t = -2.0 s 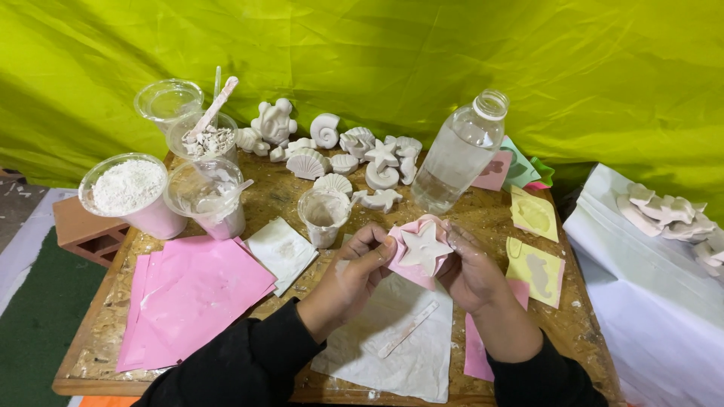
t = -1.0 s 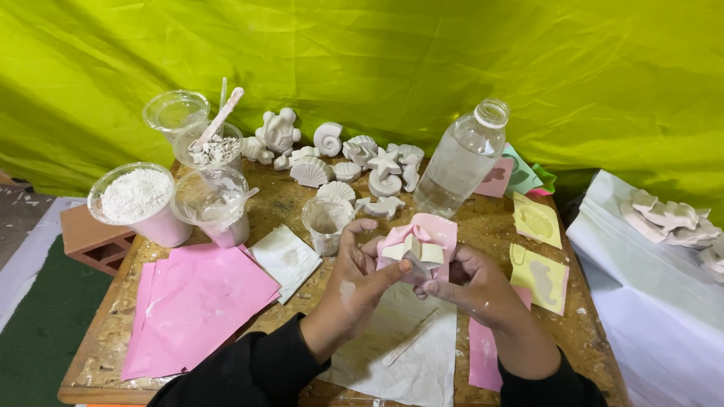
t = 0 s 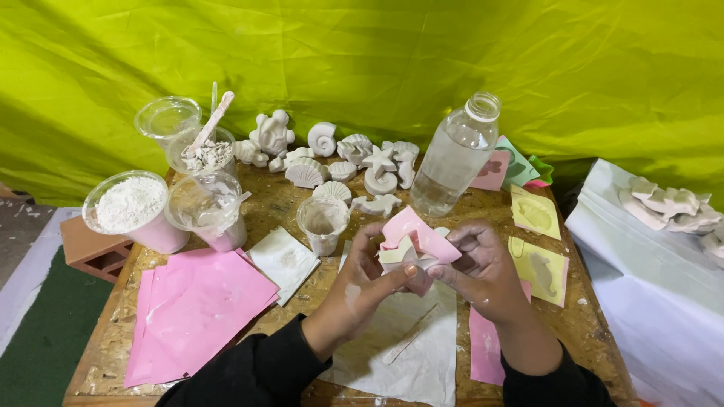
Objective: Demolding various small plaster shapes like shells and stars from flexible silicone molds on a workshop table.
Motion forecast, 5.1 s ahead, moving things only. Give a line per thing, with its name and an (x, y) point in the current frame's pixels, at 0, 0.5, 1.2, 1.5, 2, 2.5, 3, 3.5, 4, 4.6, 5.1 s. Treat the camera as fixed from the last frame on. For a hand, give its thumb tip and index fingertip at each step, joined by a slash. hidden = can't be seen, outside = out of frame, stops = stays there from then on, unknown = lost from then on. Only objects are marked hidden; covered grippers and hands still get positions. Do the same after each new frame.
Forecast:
white plaster starfish: (406, 261) (406, 267) (410, 271) (410, 269) (416, 261) (399, 255) (399, 269) (400, 270) (400, 269) (402, 268) (408, 276)
pink silicone star mold: (419, 241) (415, 248) (420, 247) (420, 245) (442, 240) (436, 235) (471, 215) (451, 237) (457, 237) (453, 255) (472, 247)
left hand: (410, 267)/(400, 233) (411, 275)/(398, 241) (411, 278)/(403, 240) (410, 278)/(403, 236) (409, 269)/(402, 246) (357, 231)/(398, 239) (371, 233)/(418, 238) (373, 238)/(420, 244) (381, 240)/(419, 245) (390, 248)/(415, 246) (401, 258)/(425, 252)
right hand: (434, 271)/(452, 242) (435, 275)/(453, 230) (442, 268)/(454, 229) (448, 262)/(450, 226) (462, 255)/(475, 222) (451, 259)/(467, 227) (509, 225)/(512, 190) (452, 244)/(456, 204) (450, 233)/(464, 241) (433, 272)/(440, 238) (468, 247)/(468, 223)

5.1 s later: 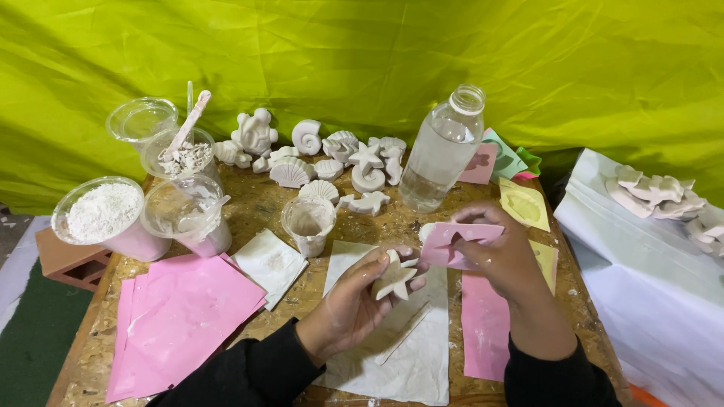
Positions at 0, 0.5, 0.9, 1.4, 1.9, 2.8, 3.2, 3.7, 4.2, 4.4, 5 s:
white plaster starfish: (395, 276) (386, 271) (388, 273) (392, 276) (392, 276) (378, 273) (383, 276) (401, 263) (372, 255) stops
pink silicone star mold: (458, 244) (495, 203) (476, 205) (476, 201) (470, 201) stops
plaster-coated wooden craft stick: (403, 335) (403, 335) (403, 335) (403, 335) (403, 335) (403, 335) (403, 335) (403, 335) (400, 335) (402, 333) (411, 315)
large white paper towel: (385, 330) (385, 330) (385, 330) (385, 330) (385, 330) (385, 330) (385, 330) (385, 330) (384, 332) (383, 330) (385, 305)
left hand: (387, 258)/(412, 251) (368, 242)/(404, 239) (370, 243)/(393, 252) (381, 251)/(402, 251) (377, 250)/(400, 252) (358, 236)/(397, 242) (365, 240)/(399, 244) (402, 277)/(404, 249) (379, 254)/(362, 255) (380, 255)/(363, 255) (380, 250)/(365, 246)
right hand: (456, 243)/(455, 220) (499, 195)/(517, 173) (477, 202)/(492, 185) (481, 198)/(493, 183) (464, 201)/(475, 186) (386, 300)/(378, 250) (393, 293)/(385, 257) (415, 275)/(393, 225) (408, 339)/(396, 332) (405, 333)/(400, 333) (416, 298)/(413, 307)

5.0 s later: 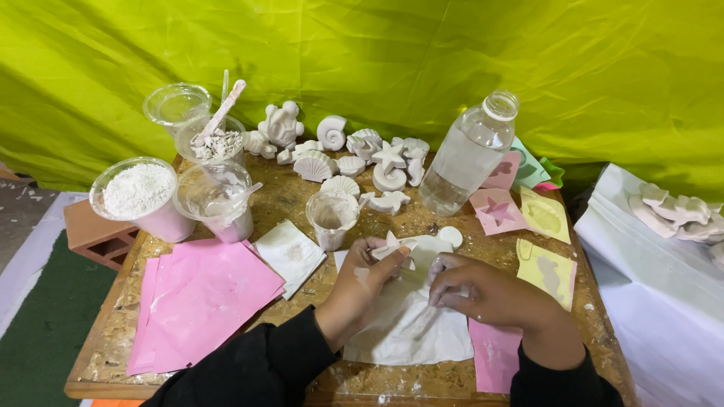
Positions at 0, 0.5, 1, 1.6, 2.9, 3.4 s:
white plaster starfish: (391, 251) (408, 247) stops
plaster-coated wooden craft stick: (428, 317) (453, 248) (420, 254) (431, 244) (433, 244) (436, 240)
left hand: (403, 250)/(387, 244) (423, 262)/(409, 231) (418, 268)/(411, 235) (419, 266)/(409, 232) (416, 260)/(414, 237) (389, 241)/(397, 230)
right hand: (435, 300)/(432, 309) (449, 256)/(443, 243) (438, 261)/(426, 253) (447, 256)/(436, 245) (448, 254)/(437, 244) (453, 251)/(445, 240)

